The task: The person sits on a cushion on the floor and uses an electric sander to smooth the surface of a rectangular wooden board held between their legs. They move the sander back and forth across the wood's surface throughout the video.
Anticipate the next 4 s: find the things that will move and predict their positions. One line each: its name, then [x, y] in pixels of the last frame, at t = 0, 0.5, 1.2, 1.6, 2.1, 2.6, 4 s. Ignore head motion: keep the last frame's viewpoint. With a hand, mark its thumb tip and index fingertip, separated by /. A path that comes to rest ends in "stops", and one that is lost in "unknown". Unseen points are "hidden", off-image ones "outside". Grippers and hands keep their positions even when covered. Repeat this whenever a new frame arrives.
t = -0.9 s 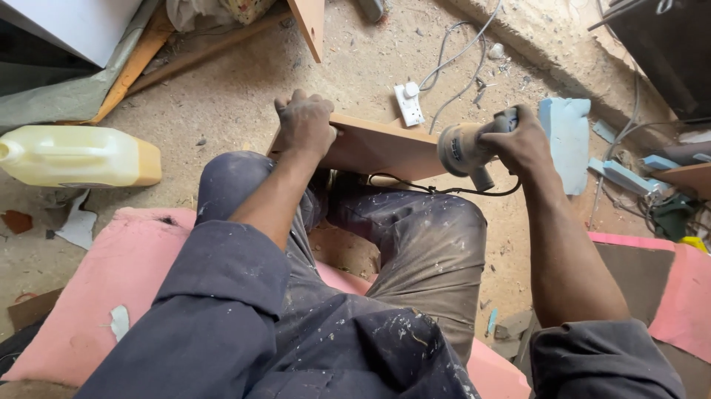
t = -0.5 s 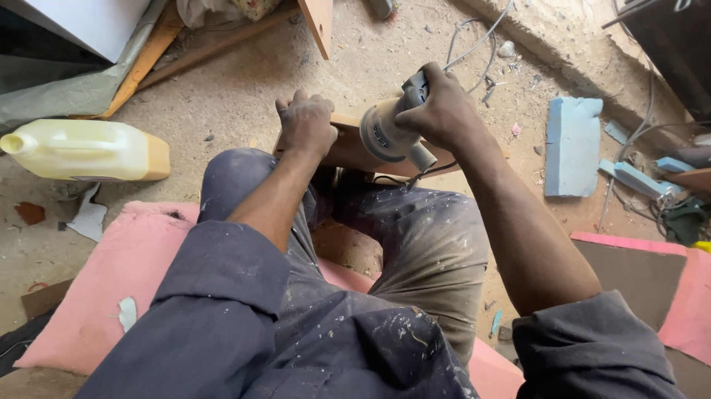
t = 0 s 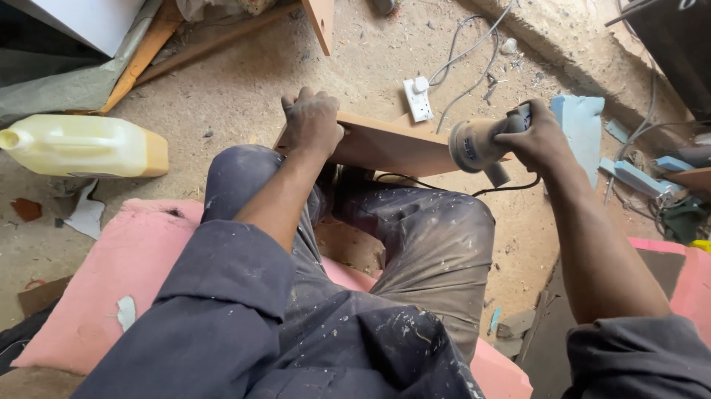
grey electric palm sander: [487, 142] [401, 118] [479, 155] [457, 147] [393, 132] [486, 142] [498, 154]
left hand: [328, 123]/[332, 120] [325, 135]/[318, 77] [352, 138]/[330, 122] [349, 136]/[329, 123] [336, 124]/[326, 119] [345, 116]/[332, 107] [330, 140]/[327, 145]
right hand: [498, 139]/[517, 118] [411, 93]/[406, 77] [482, 160]/[506, 125] [459, 154]/[483, 114] [384, 144]/[408, 93] [485, 159]/[517, 134] [509, 150]/[530, 134]

